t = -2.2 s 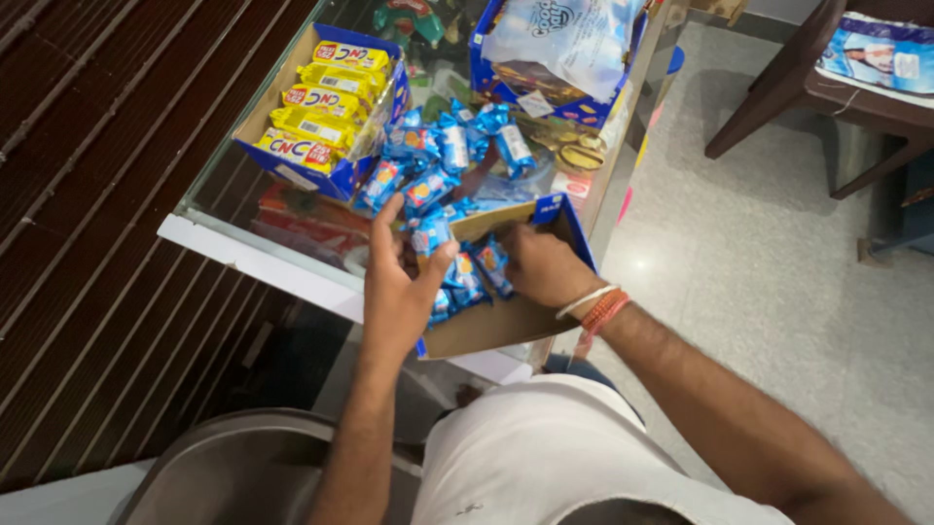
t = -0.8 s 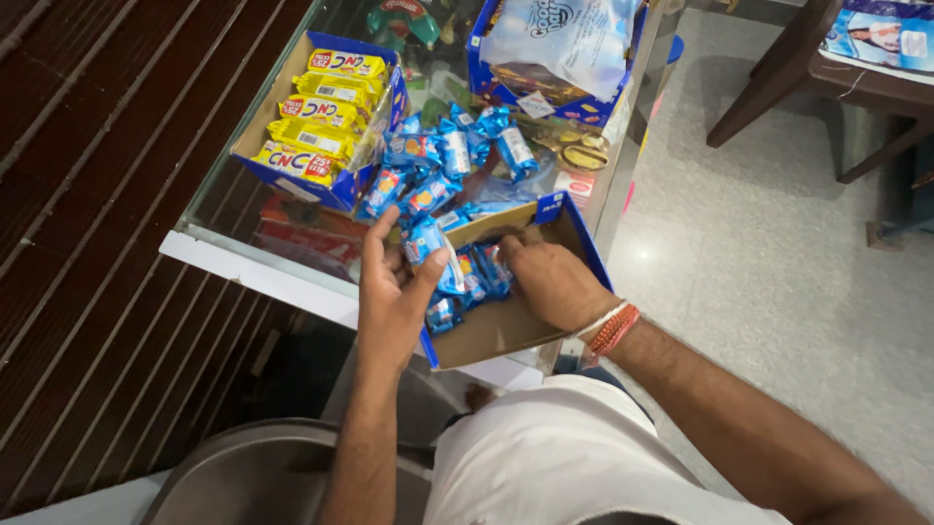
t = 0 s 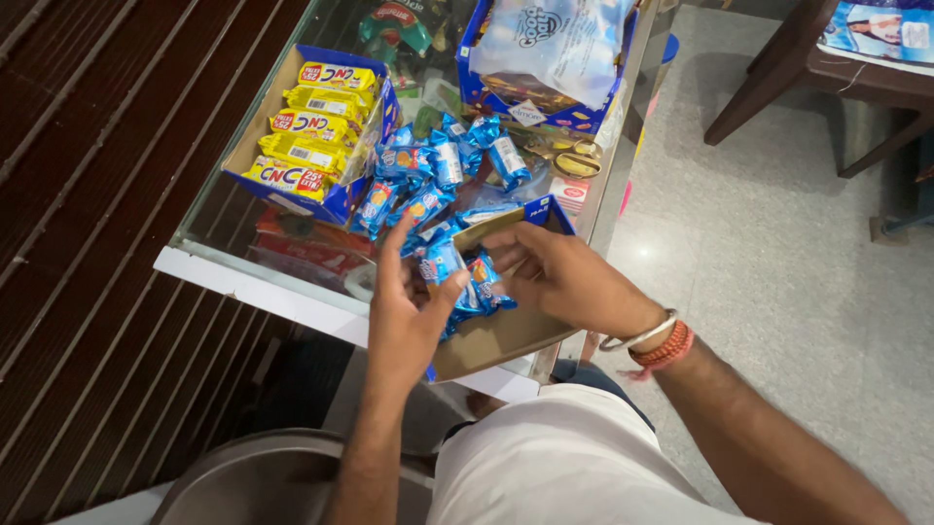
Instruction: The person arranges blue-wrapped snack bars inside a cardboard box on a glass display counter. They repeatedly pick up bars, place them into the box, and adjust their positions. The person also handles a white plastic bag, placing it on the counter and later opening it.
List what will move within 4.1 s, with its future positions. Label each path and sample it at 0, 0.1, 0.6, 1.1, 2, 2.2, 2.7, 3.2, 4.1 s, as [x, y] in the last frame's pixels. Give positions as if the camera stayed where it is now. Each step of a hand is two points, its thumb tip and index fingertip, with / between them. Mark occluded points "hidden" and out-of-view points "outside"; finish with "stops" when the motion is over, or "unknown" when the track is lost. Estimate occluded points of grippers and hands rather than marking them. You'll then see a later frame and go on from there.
blue-wrapped snack bar: [442, 265] [455, 265] [510, 264] [507, 266] hidden hidden hidden hidden hidden
left hand: [463, 280]/[410, 217] [475, 278]/[425, 216] [450, 269]/[431, 233] [448, 278]/[440, 253] [444, 279]/[440, 256] [444, 276]/[441, 257] [450, 279]/[446, 257] [457, 286]/[449, 259] [414, 190]/[414, 155]
right hand: [509, 284]/[488, 243] [494, 315]/[482, 247] [517, 290]/[521, 244] [524, 275]/[525, 234] [537, 234]/[523, 218] [540, 239]/[526, 219] [543, 233]/[531, 212] [542, 234]/[532, 218] [539, 242]/[534, 222]

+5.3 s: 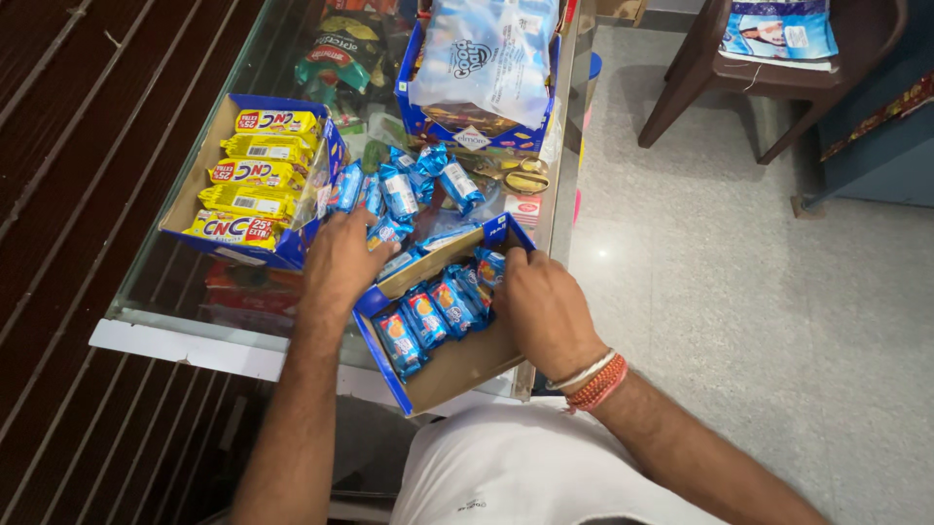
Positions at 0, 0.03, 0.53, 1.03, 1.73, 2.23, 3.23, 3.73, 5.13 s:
blue-wrapped snack bar: [387, 235] [387, 235] [391, 239] [385, 230] [447, 252] [443, 293] [428, 376] [439, 369] [439, 369]
blue-wrapped snack bar: [332, 248] [332, 248] [332, 248] [332, 248] [332, 248] [332, 248] [332, 248] [338, 239] [415, 228]
left hand: [393, 247]/[370, 219] [393, 247]/[370, 220] [392, 261]/[375, 221] [384, 248]/[361, 206] [464, 270]/[429, 215] [426, 278]/[421, 281] [412, 263]/[397, 266] [330, 244]/[325, 240] [381, 290]/[360, 268]
right hand: [505, 286]/[516, 276] [507, 287]/[516, 276] [517, 296]/[514, 281] [518, 290]/[499, 273] [475, 309]/[469, 244] [461, 331]/[455, 277] [458, 354]/[455, 349] [484, 293]/[483, 283] [485, 294]/[483, 278]

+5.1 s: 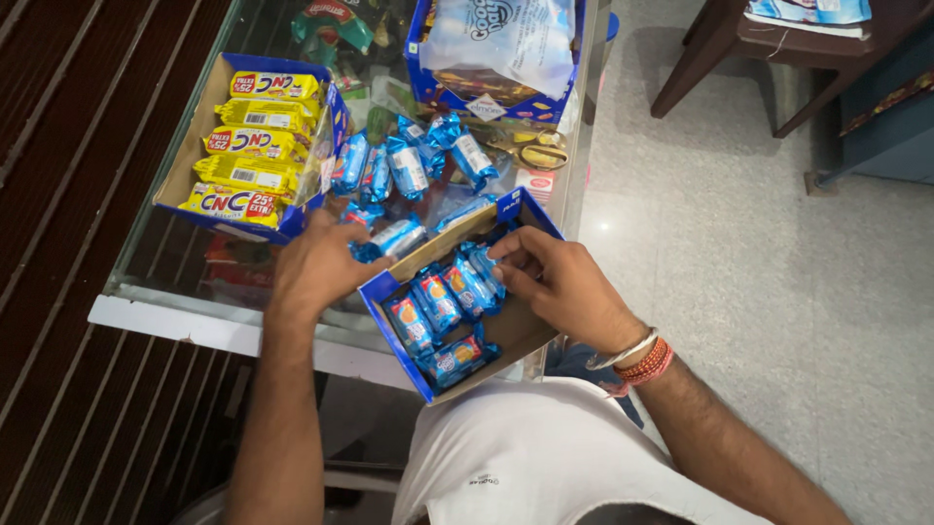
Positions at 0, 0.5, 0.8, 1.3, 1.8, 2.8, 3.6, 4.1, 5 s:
blue-wrapped snack bar: [395, 238] [456, 235] [499, 249] [512, 310] [513, 312] [513, 316] [519, 321] [517, 320] [517, 311]
blue-wrapped snack bar: [362, 214] [362, 214] [362, 214] [362, 214] [362, 214] [484, 226] [563, 266] hidden hidden
left hand: [388, 267]/[367, 242] [415, 254]/[412, 228] [442, 233]/[440, 238] [461, 254]/[456, 243] [466, 257]/[459, 246] [498, 283]/[498, 263] [495, 350]/[497, 321] [488, 341]/[490, 316] [496, 332]/[488, 315]
right hand: [500, 275]/[498, 258] [490, 274]/[488, 180] [515, 281]/[518, 226] [522, 314]/[536, 282] [525, 308]/[523, 284] [544, 230]/[540, 206] [549, 281]/[554, 243] [539, 301]/[537, 265] [551, 260]/[552, 252]

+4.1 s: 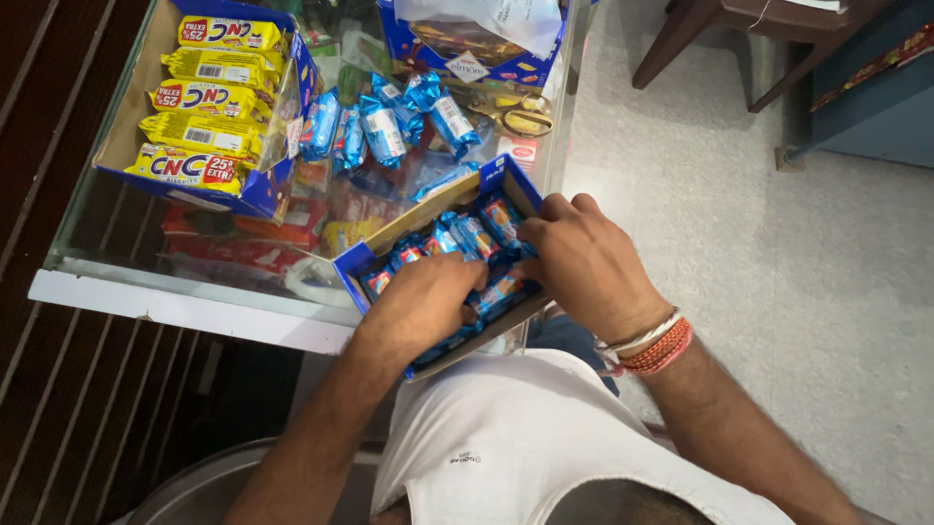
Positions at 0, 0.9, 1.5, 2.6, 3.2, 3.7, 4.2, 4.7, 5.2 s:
blue-wrapped snack bar: hidden hidden [528, 263] [539, 258] [544, 272] stops
left hand: [469, 315]/[472, 290] [478, 306]/[470, 288] [479, 294]/[476, 278] [526, 249]/[533, 223] [516, 243]/[517, 229] [456, 171]/[450, 156] [412, 175]/[394, 70] [431, 135]/[411, 77] [423, 127]/[412, 72]
right hand: [523, 274]/[521, 236] [535, 231]/[536, 223] [525, 245]/[534, 237] [562, 233]/[560, 214] [561, 235]/[554, 219] [545, 206]/[545, 179] [516, 209]/[518, 185] [529, 216]/[530, 188] [524, 215]/[528, 187]

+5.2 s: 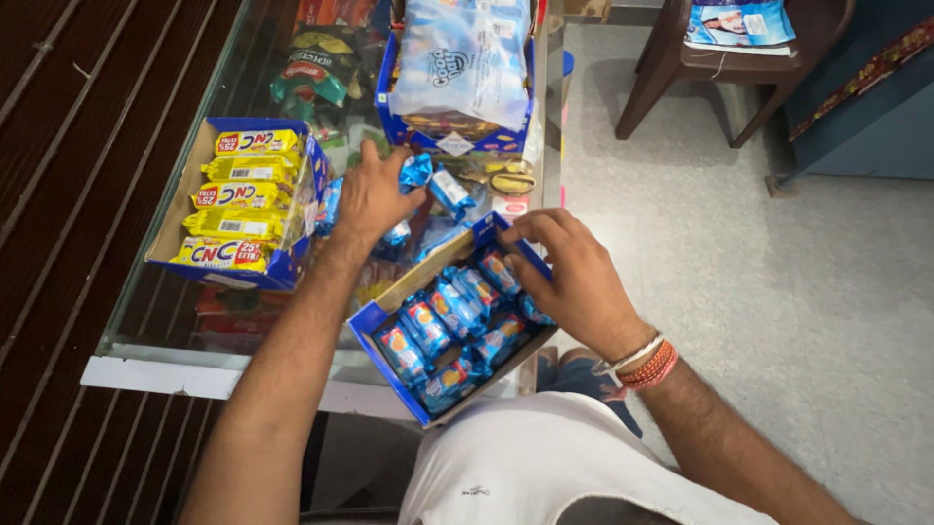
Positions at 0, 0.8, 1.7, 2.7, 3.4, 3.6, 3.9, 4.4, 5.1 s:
blue-wrapped snack bar: hidden hidden [415, 177] [381, 175] [295, 112] [203, 117] [235, 152] [264, 169] [288, 176]
blue-wrapped snack bar: hidden hidden hidden [462, 202] [405, 157] [425, 239] [405, 314] [380, 336] [382, 348]
left hand: [421, 194]/[407, 150] [426, 198]/[417, 151] [425, 210]/[416, 147] [399, 195]/[371, 138] [347, 127]/[287, 72] [272, 116]/[223, 89] [292, 147]/[250, 117] [314, 169]/[297, 155] [339, 175]/[324, 157]
right hand: [511, 259]/[511, 235] [515, 265]/[513, 239] [512, 264]/[515, 238] [465, 230]/[463, 192] [413, 189]/[413, 143] [445, 255]/[437, 226] [428, 324]/[427, 280] [402, 365]/[406, 323] [421, 363]/[424, 306]

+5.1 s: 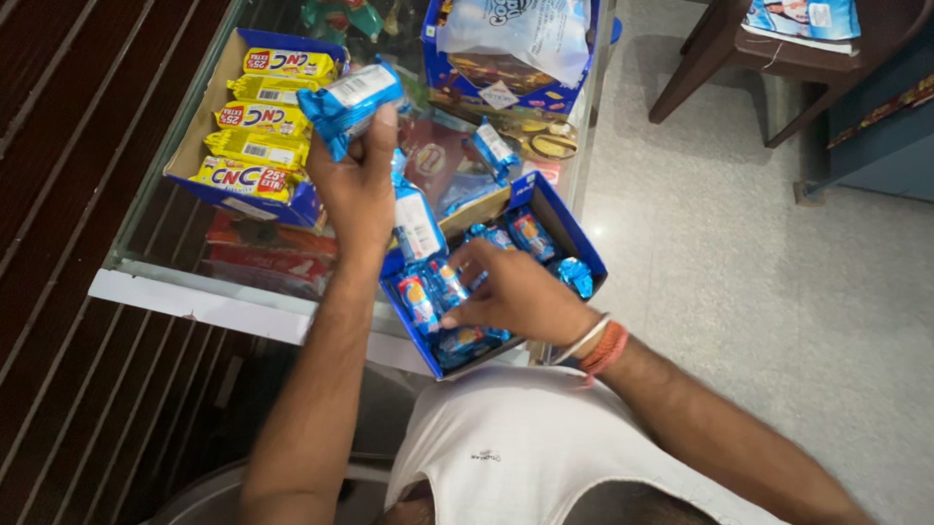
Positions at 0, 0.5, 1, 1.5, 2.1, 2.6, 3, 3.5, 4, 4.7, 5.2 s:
blue-wrapped snack bar: [355, 98] [404, 133] [384, 138] [388, 142] [387, 142] [387, 143] [394, 147] [480, 198] [493, 249] [480, 251] [471, 251]
blue-wrapped snack bar: [416, 226] [458, 245] [459, 263] [440, 277] [436, 274] [437, 274] [452, 278] [452, 278] [452, 278] [456, 282] [455, 286]
left hand: [387, 114]/[372, 92] [438, 146]/[420, 118] [412, 151]/[394, 126] [415, 160]/[396, 130] [415, 160]/[396, 133] [416, 159]/[399, 135] [420, 163]/[411, 147] [487, 217]/[469, 175] [468, 277]/[456, 239] [460, 303]/[449, 261] [448, 334]/[447, 261]
right hand: [445, 324]/[452, 267] [461, 267]/[462, 227] [445, 273]/[456, 237] [447, 263]/[445, 233] [435, 284]/[446, 255] [433, 335]/[445, 254] [439, 299]/[455, 228] [489, 240]/[499, 184] [508, 247]/[527, 226] [503, 246]/[496, 224] [494, 282]/[486, 234]

